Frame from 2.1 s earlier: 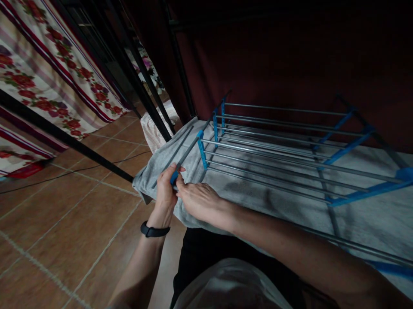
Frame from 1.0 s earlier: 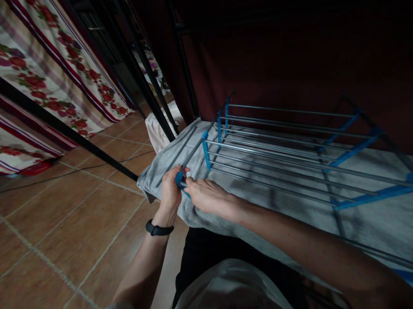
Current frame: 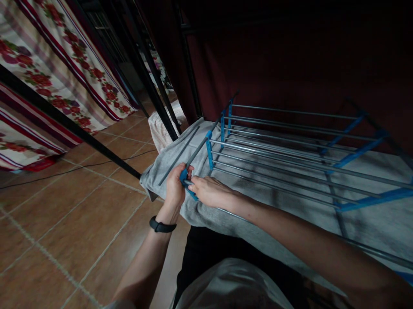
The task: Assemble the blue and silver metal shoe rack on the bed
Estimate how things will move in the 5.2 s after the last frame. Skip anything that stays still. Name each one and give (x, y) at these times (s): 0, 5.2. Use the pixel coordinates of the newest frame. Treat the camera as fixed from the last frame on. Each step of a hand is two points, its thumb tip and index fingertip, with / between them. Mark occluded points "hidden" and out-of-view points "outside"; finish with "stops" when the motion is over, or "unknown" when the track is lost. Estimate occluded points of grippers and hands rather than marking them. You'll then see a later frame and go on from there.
silver metal rod: (277, 220) (268, 217)
right hand: (190, 187)/(191, 188) (195, 188)/(187, 178)

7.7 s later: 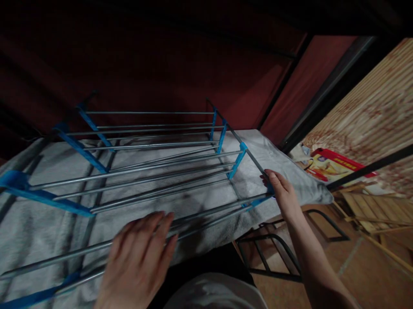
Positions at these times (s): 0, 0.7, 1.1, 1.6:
left hand: (171, 243)/(176, 221) (201, 221)/(213, 211) (203, 224)/(214, 215) (199, 223)/(210, 211)

